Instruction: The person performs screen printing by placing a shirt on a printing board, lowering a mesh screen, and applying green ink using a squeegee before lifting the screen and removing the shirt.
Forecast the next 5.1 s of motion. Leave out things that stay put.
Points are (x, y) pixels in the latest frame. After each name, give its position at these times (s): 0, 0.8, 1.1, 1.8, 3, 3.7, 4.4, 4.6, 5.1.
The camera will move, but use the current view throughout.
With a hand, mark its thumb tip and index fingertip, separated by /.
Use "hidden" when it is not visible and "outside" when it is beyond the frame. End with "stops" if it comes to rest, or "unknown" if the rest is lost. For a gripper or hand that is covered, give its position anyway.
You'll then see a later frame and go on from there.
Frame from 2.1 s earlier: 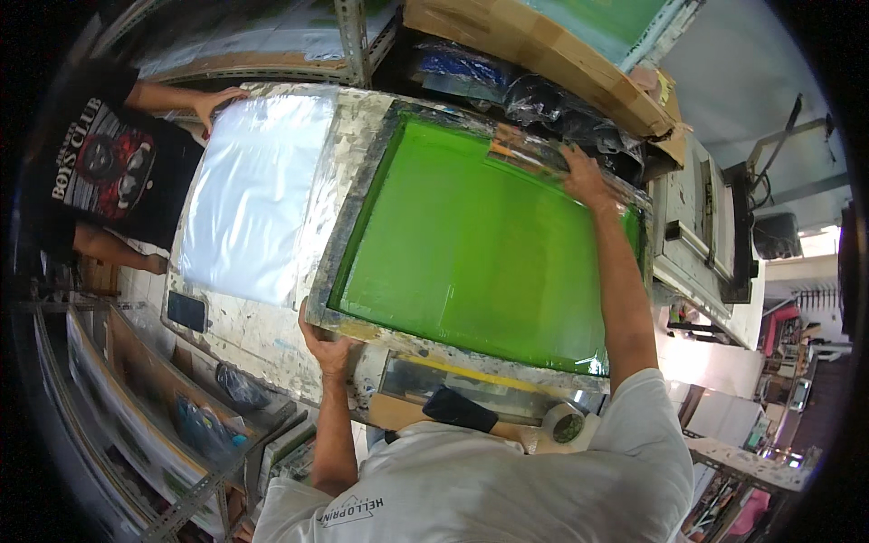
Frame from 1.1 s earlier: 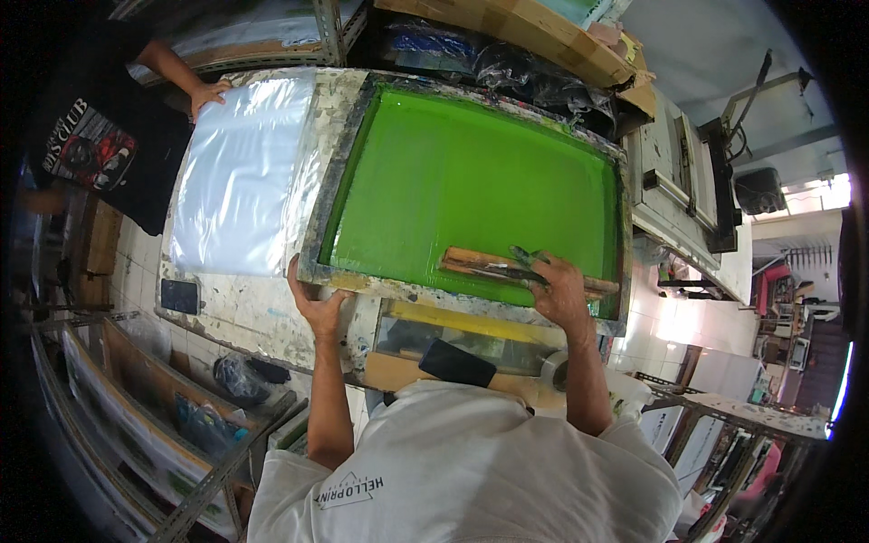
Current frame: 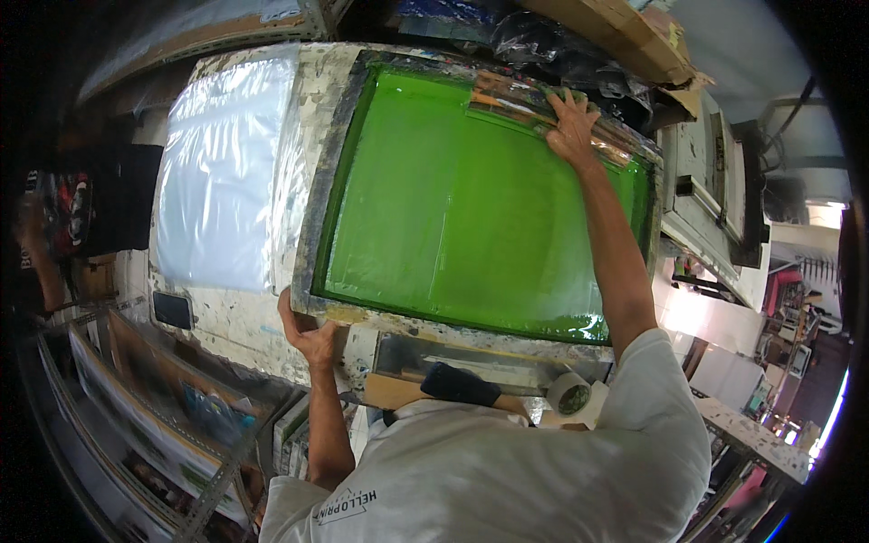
wooden squeegee: (554, 119) (590, 100) stops
green mesh printing screen: (482, 204) (577, 195) (580, 164) (614, 174) (524, 121) (520, 113) (569, 136) (597, 156) (617, 172)
clear plastic bag: hidden (541, 300) (523, 243) (529, 241) (273, 204) (273, 204) (273, 204) hidden hidden
clear plastic bag: (228, 174) (228, 174) (228, 174) (228, 174) hidden (217, 195) (358, 208) (469, 216) (505, 227)
left hand: (336, 311)/(292, 288) (275, 233)/(194, 211) (389, 257)/(346, 238) (379, 227)/(376, 232) (274, 284)/(265, 282) (244, 267)/(241, 267) (435, 267)/(430, 217) (493, 253)/(500, 204) (525, 284)/(541, 239)
right hand: (535, 127)/(549, 90) (661, 316)/(683, 282) (704, 283)/(735, 240) (706, 277)/(738, 234) (711, 273)/(739, 236) (708, 272)/(738, 235) (708, 277)/(736, 236) stops

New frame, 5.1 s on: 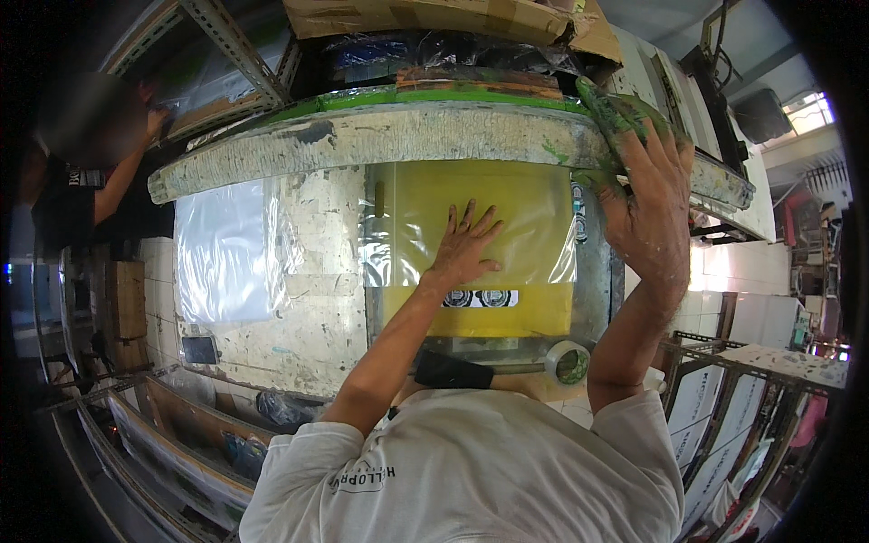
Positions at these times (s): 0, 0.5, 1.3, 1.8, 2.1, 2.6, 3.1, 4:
wooden squeegee: (481, 81) (481, 81) (481, 81) (481, 81) (481, 81) (481, 81) (481, 81) (474, 105)
green mesh printing screen: (459, 119) (455, 122) (450, 122) (449, 120) (446, 120) (444, 124) (432, 190) (428, 203)
left hand: (497, 266)/(500, 222) (497, 271)/(501, 227) (498, 288)/(504, 235) (486, 276)/(486, 221) (469, 275)/(461, 213) (467, 249)/(465, 201) (307, 293)/(258, 272) (343, 317)/(287, 310)
right hand: (602, 177)/(612, 116) (600, 177)/(614, 124) (602, 181)/(611, 122) (606, 182)/(612, 123) (605, 182)/(614, 123) (601, 184)/(614, 126) (552, 314)/(559, 279) (488, 116)/(474, 95)

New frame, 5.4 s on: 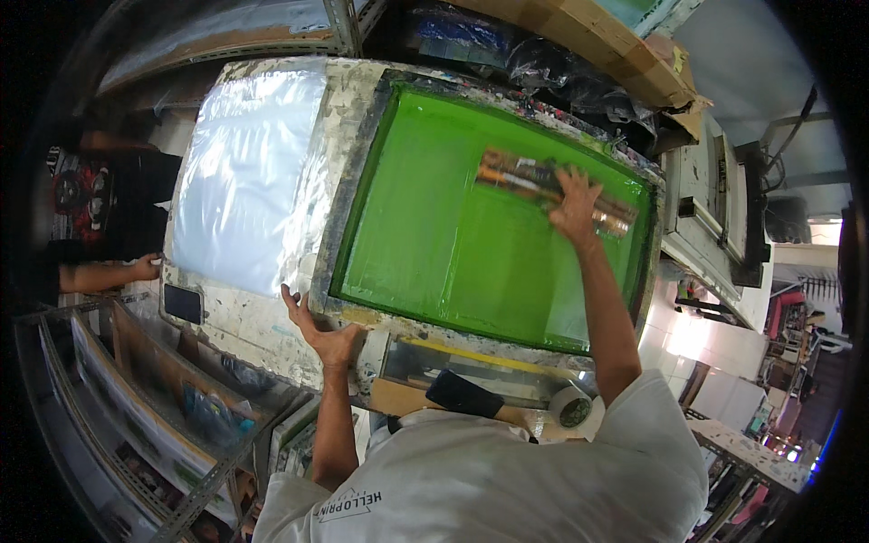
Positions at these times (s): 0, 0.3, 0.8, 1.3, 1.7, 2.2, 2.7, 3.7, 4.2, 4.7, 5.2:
wooden squeegee: (557, 191) (566, 143) (595, 126) stops
green mesh printing screen: (493, 214) (497, 216) (526, 227) (586, 199) (607, 188) (573, 153) (528, 133) (574, 150) (633, 190) (629, 194) (621, 190)
clear plastic bag: hidden hidden hidden (515, 262) (525, 252) (344, 203) (237, 205) hidden hidden hidden hidden
clear plastic bag: (251, 181) (251, 181) (251, 181) (251, 181) (251, 181) (251, 181) (303, 197) (395, 228) (464, 240) (520, 252) (520, 249)
left hand: (360, 311)/(307, 289) (357, 317)/(307, 291) (346, 308)/(260, 281) (404, 269)/(377, 251) (420, 264)/(417, 264) (239, 241)/(238, 243) (250, 277)/(241, 276) (447, 270)/(448, 216) unknown
right hand: (542, 204)/(558, 168) (557, 156)/(562, 118) (586, 362)/(589, 309) (670, 319)/(688, 284) (695, 289)/(720, 249) (699, 283)/(722, 239) (707, 282)/(727, 238) (702, 285)/(726, 244) stops

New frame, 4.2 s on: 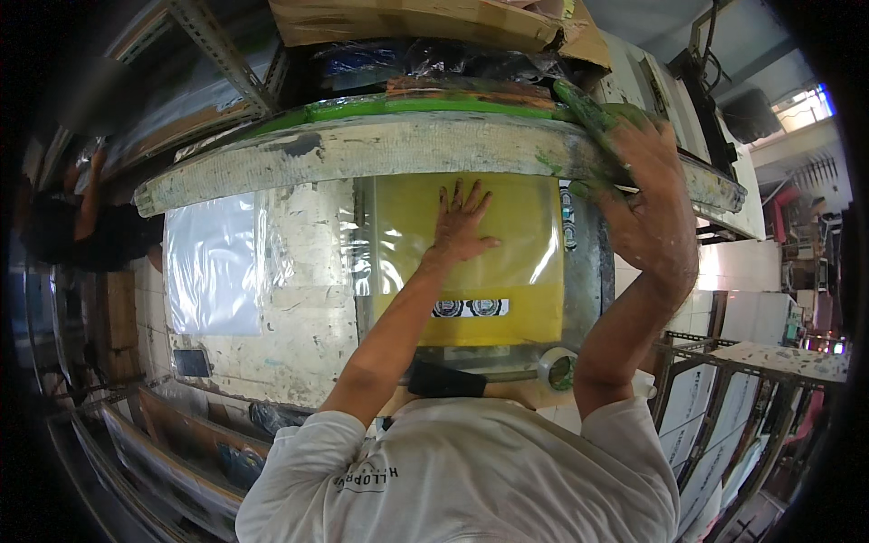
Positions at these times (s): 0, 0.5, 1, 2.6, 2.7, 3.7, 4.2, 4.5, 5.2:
wooden squeegee: (472, 90) (472, 90) (472, 90) (472, 90) (472, 90) (463, 113) (472, 204) (479, 291) (468, 196)
green mesh printing screen: (451, 130) (449, 135) (443, 136) (420, 163) (421, 167) (418, 215) (421, 213) stops
clear plastic bag: (398, 241) (459, 235) (457, 233) (452, 247) (453, 249) hidden hidden hidden hidden
right hand: (603, 183)/(596, 127) (598, 185)/(591, 124) (599, 184)/(591, 128) (587, 235)/(591, 188) (585, 243)/(589, 197) (477, 115)/(462, 90) (488, 214)/(475, 199) (503, 306)/(490, 283) (462, 217)/(476, 176)

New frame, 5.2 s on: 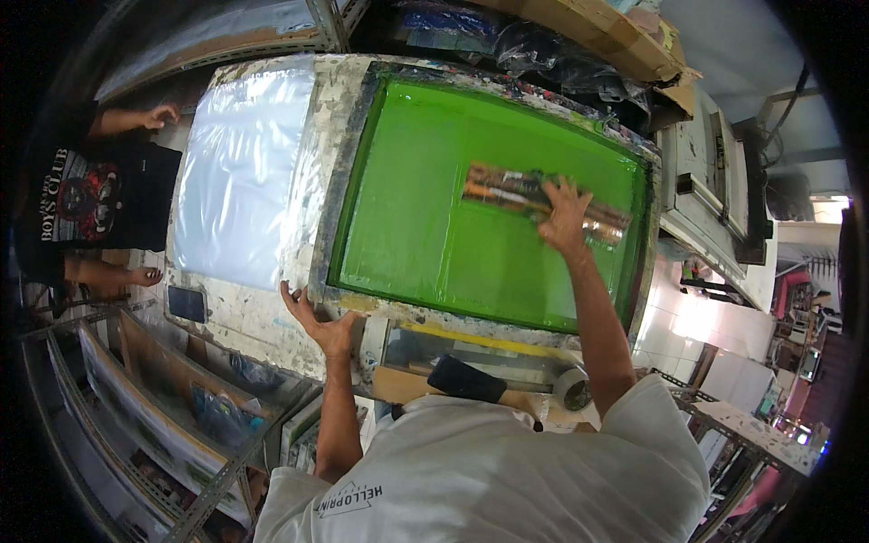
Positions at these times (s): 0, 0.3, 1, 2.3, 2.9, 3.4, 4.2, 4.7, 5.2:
wooden squeegee: (546, 202) (554, 132) (655, 157) stops
green mesh printing screen: (492, 201) (491, 203) (527, 212) (586, 130) (544, 106) (547, 104) (615, 139) (621, 144) (614, 140)
clear plastic bag: hidden hidden hidden (433, 209) (192, 173) (192, 173) hidden hidden hidden
clear plastic bag: (244, 174) (244, 174) (244, 174) (244, 174) (244, 174) (255, 198) (478, 201) (528, 224) (525, 225)
left hand: (362, 305)/(306, 285) (361, 307)/(303, 286) (321, 285)/(253, 271) (293, 226)/(291, 233) (268, 264)/(256, 257) (341, 245)/(331, 230) (529, 227)/(518, 181) (554, 276)/(557, 228) (554, 283)/(557, 239)
right hand: (527, 219)/(546, 179) (547, 145)/(551, 108) (589, 346)/(589, 299) (708, 235)/(733, 187) (714, 236)/(740, 201) (718, 235)/(738, 197) stops

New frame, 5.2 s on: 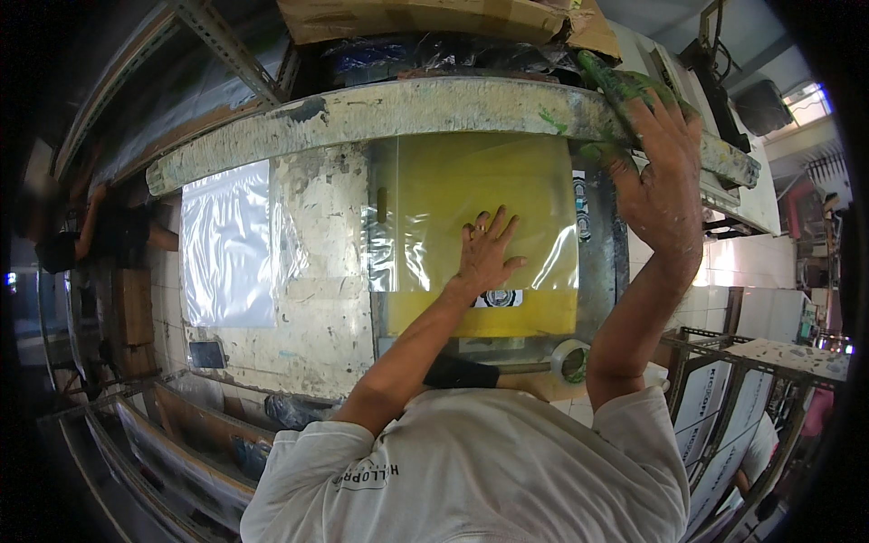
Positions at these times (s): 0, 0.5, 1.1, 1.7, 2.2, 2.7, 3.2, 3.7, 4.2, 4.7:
wooden squeegee: (470, 89) (470, 89) (470, 89) (470, 89) (470, 89) (465, 102) (471, 111) (462, 300) (471, 290) (475, 250)
green mesh printing screen: (462, 105) (461, 108) (456, 113) (440, 134) (431, 189) (439, 200) (434, 208) (436, 200) (437, 198) (439, 205)
clear plastic bag: (472, 214) (474, 215) (472, 219) (465, 235) hidden hidden hidden hidden hidden hidden
left hand: (523, 262)/(514, 219) (480, 267)/(470, 211) (481, 278)/(462, 220) (440, 271)/(423, 249) (295, 296)/(244, 280) (342, 320)/(301, 310) (335, 324)/(299, 313) (325, 321)/(302, 314) (343, 321)/(301, 307) (346, 321)/(302, 310)
right hand: (613, 149)/(617, 91) (609, 147)/(616, 91) (621, 164)/(628, 103) (608, 185)/(620, 132) (567, 304)/(569, 265) (498, 129)/(493, 94) (491, 119)/(474, 102) (511, 294)/(503, 284) (524, 282)/(512, 259) (505, 268)/(498, 230)

